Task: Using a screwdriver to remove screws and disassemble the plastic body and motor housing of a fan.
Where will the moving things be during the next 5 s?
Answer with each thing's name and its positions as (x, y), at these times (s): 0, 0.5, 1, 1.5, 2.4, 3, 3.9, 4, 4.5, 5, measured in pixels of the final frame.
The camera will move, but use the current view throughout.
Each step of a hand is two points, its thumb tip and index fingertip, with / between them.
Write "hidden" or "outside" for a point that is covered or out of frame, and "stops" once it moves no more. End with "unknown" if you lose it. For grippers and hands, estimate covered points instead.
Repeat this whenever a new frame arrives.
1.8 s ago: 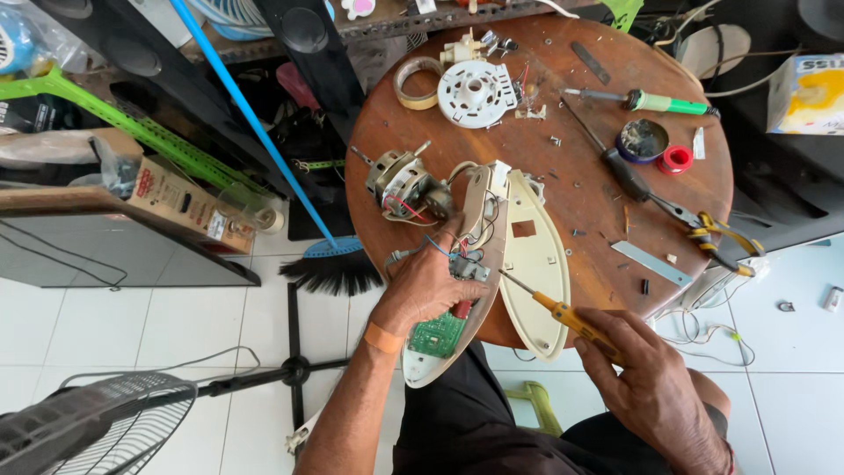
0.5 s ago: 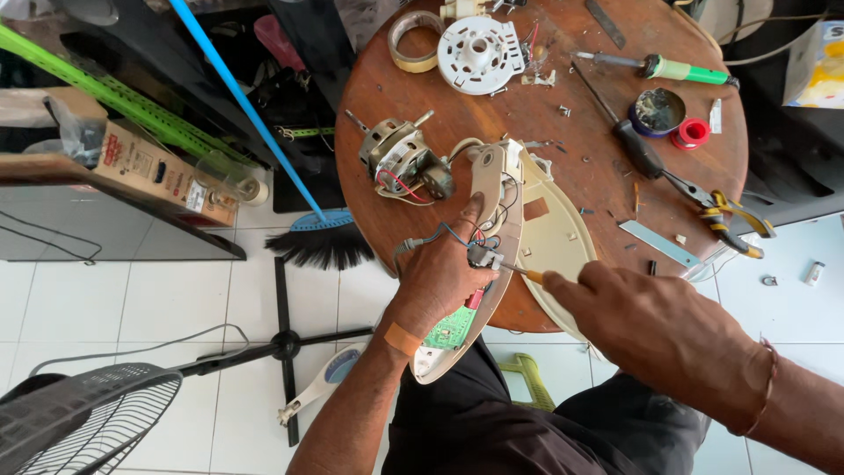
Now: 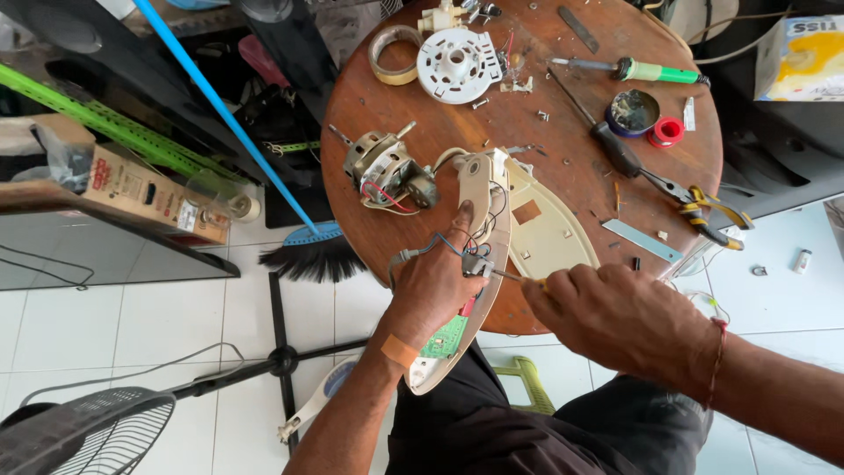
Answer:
yellow-handled screwdriver: (530, 282) (528, 280) (531, 289) (533, 291) (518, 271) (511, 269) (502, 284) (501, 284) (487, 284) (505, 287)
left hand: (484, 278)/(466, 203) (484, 278)/(466, 203) (487, 275)/(468, 203) (490, 268)/(471, 208) (482, 281)/(461, 221) (486, 276)/(457, 220) (489, 279)/(467, 218) stops
right hand: (567, 289)/(555, 292) (560, 297)/(555, 290) (545, 300)/(533, 286) (543, 302)/(530, 291) (494, 293)/(511, 274) (485, 301)/(499, 275) (543, 306)/(526, 281) (544, 308)/(522, 280) (526, 298)/(527, 301) (529, 303)/(511, 263)

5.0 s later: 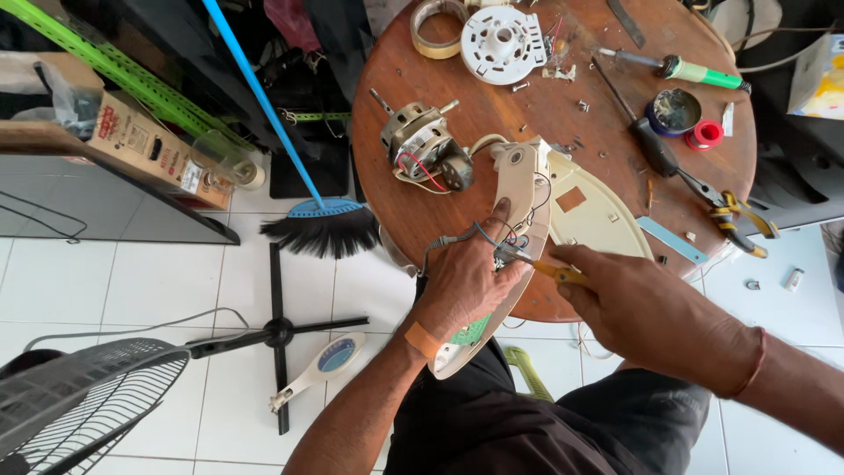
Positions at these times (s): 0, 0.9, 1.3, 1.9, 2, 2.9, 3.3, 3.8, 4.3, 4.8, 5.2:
yellow-handled screwdriver: (547, 269) (592, 263) (666, 213) (596, 144) (593, 147) (612, 168) stops
cream fan housing with green circuit board: (506, 253) (498, 255) (502, 257) (512, 248) (517, 243) (523, 239) (522, 238) (542, 239) (548, 235) stops
grey power cord: (442, 241) (442, 241) (442, 241) (442, 241) (442, 241) (442, 241) (427, 236) (502, 182) (520, 113) stops
left hand: (525, 259)/(505, 199) (520, 256)/(498, 196) (520, 264)/(494, 201) (528, 264)/(505, 220) (531, 257)/(505, 220) (428, 274)/(405, 251) (422, 242)/(424, 235) (489, 165)/(484, 177) (510, 93)/(505, 116) (500, 114)/(513, 111) (493, 110)/(508, 112)
right hand: (567, 288)/(549, 248) (599, 290)/(588, 255) (670, 235)/(666, 202) (612, 169)/(606, 147) (612, 171)/(607, 148) (543, 286)/(570, 243) (552, 278)/(562, 232) (585, 278)/(580, 241) (592, 273)/(595, 238) (590, 278)/(596, 248) (606, 228)/(614, 192)

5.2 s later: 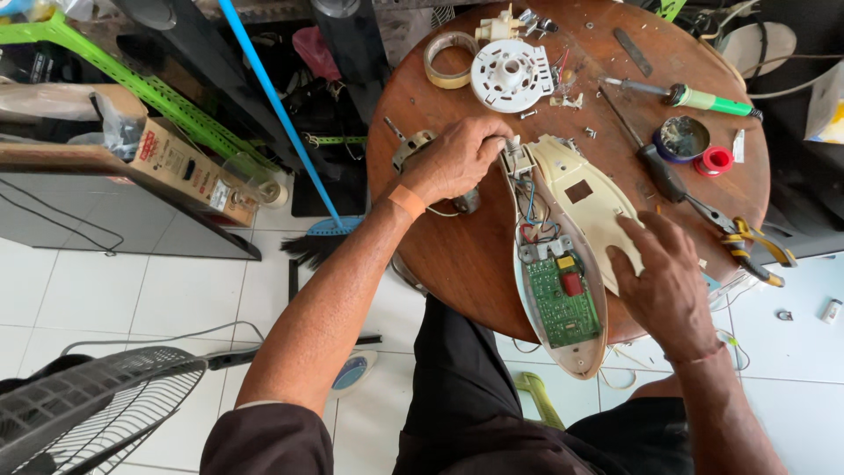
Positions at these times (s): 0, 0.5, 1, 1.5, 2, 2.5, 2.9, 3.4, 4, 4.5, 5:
cream fan housing with green circuit board: (550, 255) (550, 255) (539, 250) (542, 250) (568, 257) (587, 272) (585, 293) (575, 285) (572, 283) (587, 282) (587, 298)
metal fan motor: (418, 154) (418, 154) (418, 154) (426, 157) (402, 180) (399, 175) (399, 203) (398, 206) (388, 211) (400, 214) (421, 236)
grey power cord: (510, 142) (513, 143) (488, 182) (511, 331) stops
left hand: (497, 138)/(512, 140) (501, 142)/(513, 143) (476, 191)/(486, 171) (450, 188)/(413, 114) (413, 197)/(399, 155) (374, 157)/(394, 155) (386, 179)/(396, 134) (394, 187)/(392, 138) (388, 192)/(388, 146) (394, 192)/(392, 128) (415, 208)/(420, 147)
right hand: (610, 253)/(618, 217) (579, 256)/(604, 210) (513, 297)/(571, 218) (509, 297)/(575, 217) (551, 319)/(609, 231) (593, 351)/(631, 249) (587, 368)/(646, 282) (582, 340)/(640, 298) (579, 336)/(630, 296) (596, 341)/(655, 318) (610, 349)/(662, 335)

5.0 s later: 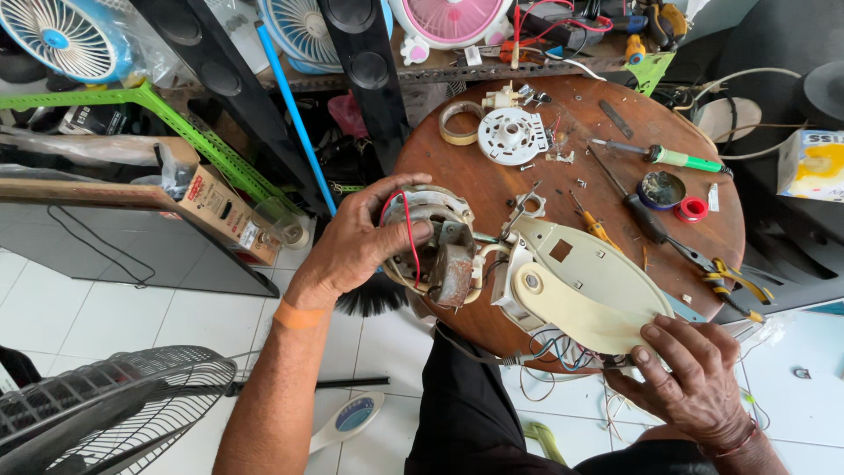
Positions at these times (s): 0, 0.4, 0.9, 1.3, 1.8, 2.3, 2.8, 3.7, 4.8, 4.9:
cream fan housing with green circuit board: (580, 325) (571, 324) (575, 281) (570, 289) (523, 289) (507, 267) (512, 247) (540, 215) (562, 191) (570, 196)
metal fan motor: (433, 243) (441, 233) (471, 142) (495, 134) (454, 154) (417, 163) (359, 171) (397, 195) (405, 186) (407, 184)
left hand: (428, 227)/(434, 184) (441, 206)/(455, 180) (384, 106)/(429, 132) (450, 184)/(462, 141) (452, 188)/(443, 151) (392, 181)/(419, 168) (338, 209)/(376, 149) (398, 197)/(424, 167) (381, 201)/(410, 163) (380, 190)/(413, 152)
right hand: (601, 370)/(640, 348) (583, 386)/(636, 342) (584, 369)/(653, 279) (560, 369)/(631, 293) (520, 354)/(565, 302) (521, 326)/(553, 260) (576, 270)/(579, 221) (627, 199)/(618, 169) (708, 112)/(703, 115) (775, 112)/(744, 113)

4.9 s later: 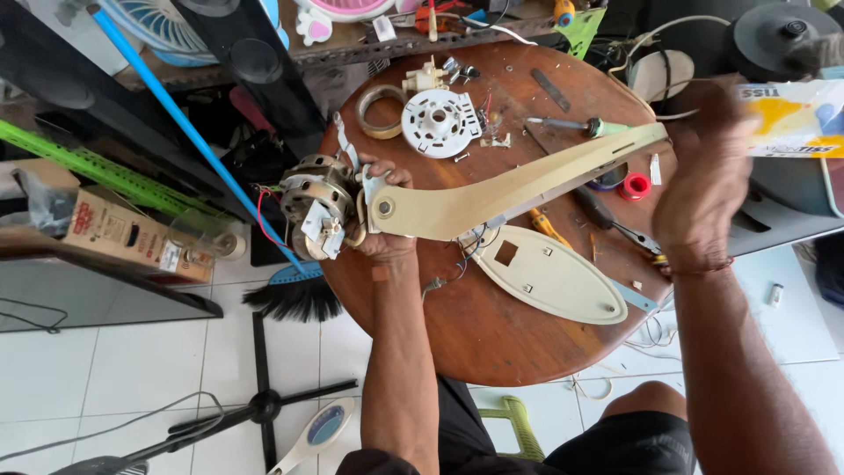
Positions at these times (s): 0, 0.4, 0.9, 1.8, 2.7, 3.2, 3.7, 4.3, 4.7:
cream fan housing with green circuit board: (508, 194) (461, 198) (424, 181) (429, 196) (434, 215) (417, 223) (376, 202) (350, 272) (438, 290)
metal fan motor: (320, 206) (273, 184) (168, 37) outside (143, 16) (108, 136) (52, 105) (88, 171) (262, 194)
cream oval plastic cover: (546, 273) (546, 273) (546, 273) (546, 273) (546, 273) (546, 273) (546, 273) (544, 238) (556, 242)
left hand: (285, 222)/(322, 165) (242, 207)/(303, 146) (104, 110)/(170, 22) outside (43, 115)/(232, 9) (212, 166)/(287, 54) (19, 218)/(168, 86) (32, 227)/(160, 164) (212, 230)/(304, 178)
right hand: (725, 95)/(688, 93) (601, 177)/(595, 133) (540, 244)/(544, 215) (517, 244)/(537, 164) (510, 249)/(509, 188) (507, 231)/(469, 167) (534, 252)/(536, 201) (510, 261)/(520, 217) (502, 376)/(530, 278)

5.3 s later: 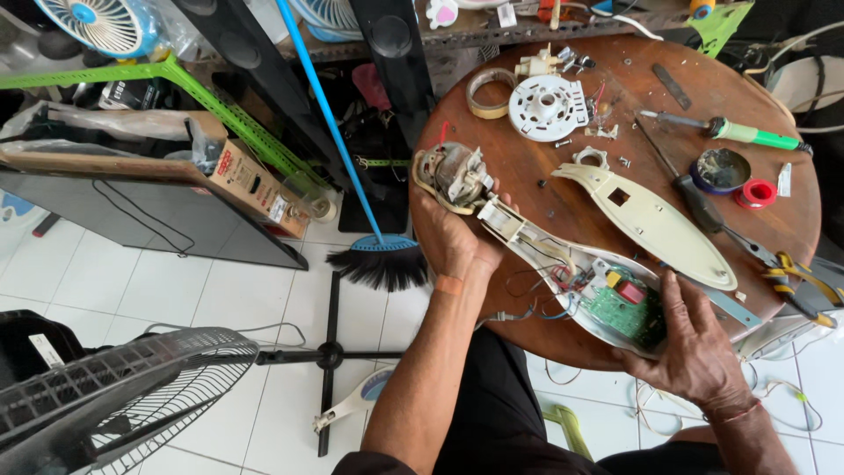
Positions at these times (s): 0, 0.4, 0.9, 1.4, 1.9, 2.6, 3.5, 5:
cream fan housing with green circuit board: (580, 280) (565, 285) (543, 289) (525, 321) (605, 312) (596, 423) (583, 435) (585, 441)
metal fan motor: (451, 175) (442, 208) (392, 200) (398, 208) (406, 217) (476, 272) (464, 310) (464, 305)
left hand: (419, 168)/(477, 163) (424, 199)/(468, 193) (359, 243)/(433, 188) (359, 249)/(441, 194) (378, 254)/(452, 206) (450, 291)/(475, 268) (475, 337)/(441, 281) (493, 329)/(469, 299)
right hand: (618, 356)/(671, 271) (615, 348)/(667, 296) (622, 332)/(633, 274) (453, 252)/(442, 236) (465, 329)/(460, 238) (514, 360)/(507, 293) (512, 380)/(500, 319) (535, 400)/(528, 329)

